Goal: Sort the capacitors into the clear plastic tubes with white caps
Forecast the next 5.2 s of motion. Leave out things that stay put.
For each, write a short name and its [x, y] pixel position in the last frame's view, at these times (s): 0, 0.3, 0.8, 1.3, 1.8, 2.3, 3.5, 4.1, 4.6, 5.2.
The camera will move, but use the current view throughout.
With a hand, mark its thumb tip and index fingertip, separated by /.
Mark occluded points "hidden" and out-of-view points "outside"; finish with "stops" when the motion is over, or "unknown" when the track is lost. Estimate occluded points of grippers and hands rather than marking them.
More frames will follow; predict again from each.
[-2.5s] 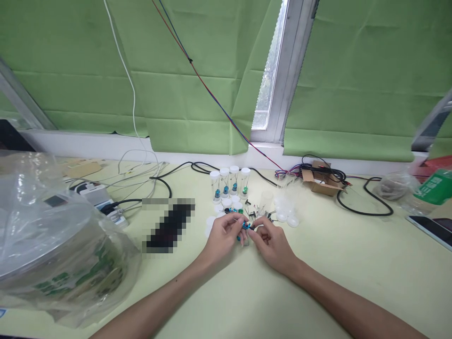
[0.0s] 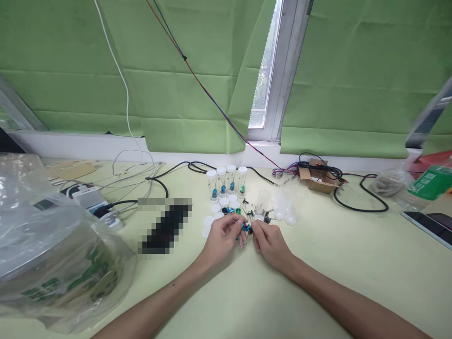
right hand: [253, 222]/[257, 241] [247, 230]/[249, 228] [250, 226]/[256, 242] [247, 229]/[249, 230] [250, 226]/[256, 242] [251, 224]/[253, 239] [248, 229]/[250, 234] [252, 223]/[255, 241] [248, 229]/[250, 233] [252, 225]/[255, 242]

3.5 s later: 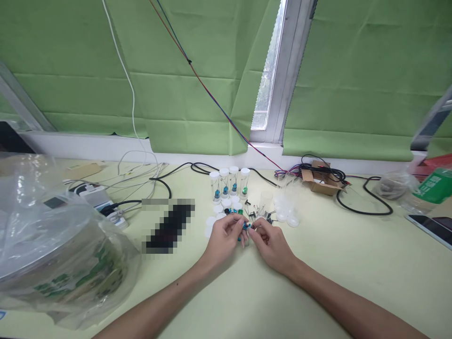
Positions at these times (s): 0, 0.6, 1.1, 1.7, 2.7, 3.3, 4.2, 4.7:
right hand: [250, 230]/[253, 235] [255, 224]/[257, 242] [251, 230]/[252, 234] [254, 226]/[258, 243] [251, 229]/[254, 239] [254, 225]/[258, 243] stops

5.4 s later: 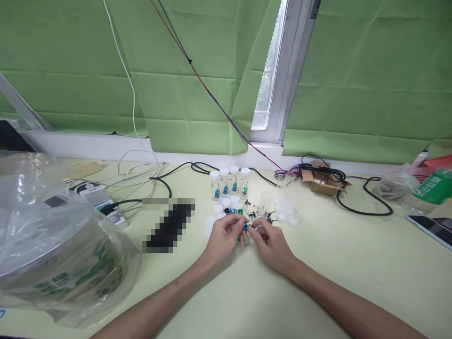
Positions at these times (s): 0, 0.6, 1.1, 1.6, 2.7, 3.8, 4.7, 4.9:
right hand: [250, 229]/[252, 235] [254, 225]/[258, 242] [249, 231]/[252, 234] [253, 226]/[259, 242] [253, 227]/[259, 241] [252, 228]/[257, 240] [250, 228]/[253, 235] [250, 229]/[254, 238]

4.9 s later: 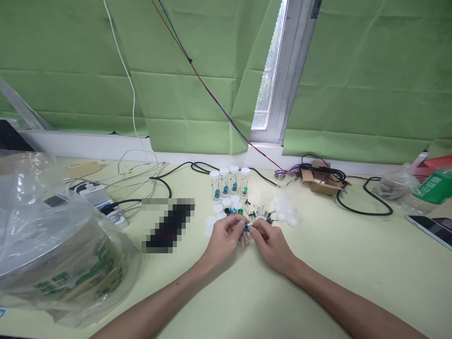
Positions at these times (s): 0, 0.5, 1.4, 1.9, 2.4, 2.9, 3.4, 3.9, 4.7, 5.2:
blue capacitor with wire leads: [246, 228] [249, 231] [248, 227] [250, 227] [252, 229] [250, 229] [245, 225] [252, 229] [258, 229] [253, 241]
left hand: [248, 219]/[250, 226] [249, 222]/[251, 229] [248, 218]/[252, 226] [251, 220]/[251, 229] [252, 221]/[251, 229] [250, 221]/[251, 231] [246, 217]/[249, 217] [252, 230]/[263, 232] [257, 239]/[267, 241] [244, 231]/[266, 223]
right hand: [250, 229]/[254, 237] [253, 226]/[259, 241] [250, 230]/[258, 241] [249, 231]/[254, 240] [250, 232]/[256, 244] [249, 232]/[259, 246] [254, 227]/[257, 242] [266, 219]/[260, 218] [268, 224]/[266, 229] [261, 244]/[259, 253]

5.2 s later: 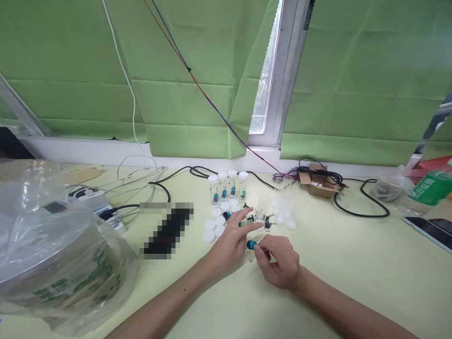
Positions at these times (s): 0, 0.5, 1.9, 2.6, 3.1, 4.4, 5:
blue capacitor with wire leads: [251, 245] [249, 249] [266, 223] [266, 223] [265, 223] [254, 233] [248, 234]
clear plastic tube: hidden hidden [242, 223] [245, 227] [247, 229] [248, 237] [249, 235]
left hand: [243, 235]/[264, 226] [241, 240]/[268, 217] [237, 230]/[244, 211] [236, 236]/[250, 222] [239, 237]/[252, 223] [243, 245]/[256, 228] [242, 243]/[255, 227]
right hand: [259, 248]/[257, 257] [255, 253]/[255, 264] [284, 223]/[280, 227] [290, 223]/[284, 230] [293, 221]/[285, 228] [276, 220]/[273, 226] [270, 220]/[271, 222]

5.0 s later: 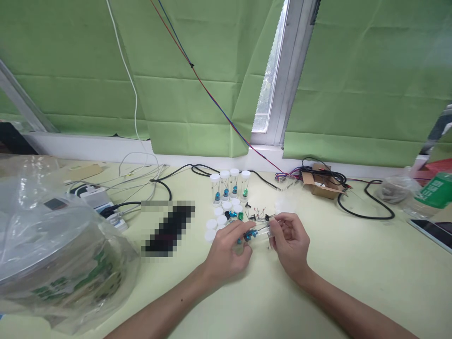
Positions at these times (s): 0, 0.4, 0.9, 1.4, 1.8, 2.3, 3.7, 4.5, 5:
blue capacitor with wire leads: [250, 234] [248, 232] [245, 233] [239, 233] [237, 233] [236, 235] [230, 221] stops
clear plastic tube: [251, 235] [251, 233] [251, 232] [249, 229] [246, 230] [243, 233] [227, 215] [230, 218] [234, 219]
left hand: [244, 243]/[257, 227] [243, 242]/[256, 225] [241, 241]/[253, 225] [239, 239]/[252, 223] [235, 240]/[250, 223] [233, 241]/[249, 226] [239, 219]/[233, 207] [240, 225]/[236, 210] [232, 225]/[239, 209]
right hand: [273, 220]/[274, 222] [279, 217]/[278, 221] [275, 219]/[277, 227] [268, 220]/[272, 231] [264, 220]/[257, 223] [259, 227]/[260, 230] [248, 249]/[246, 252] [253, 237]/[250, 243] [277, 218]/[274, 223]

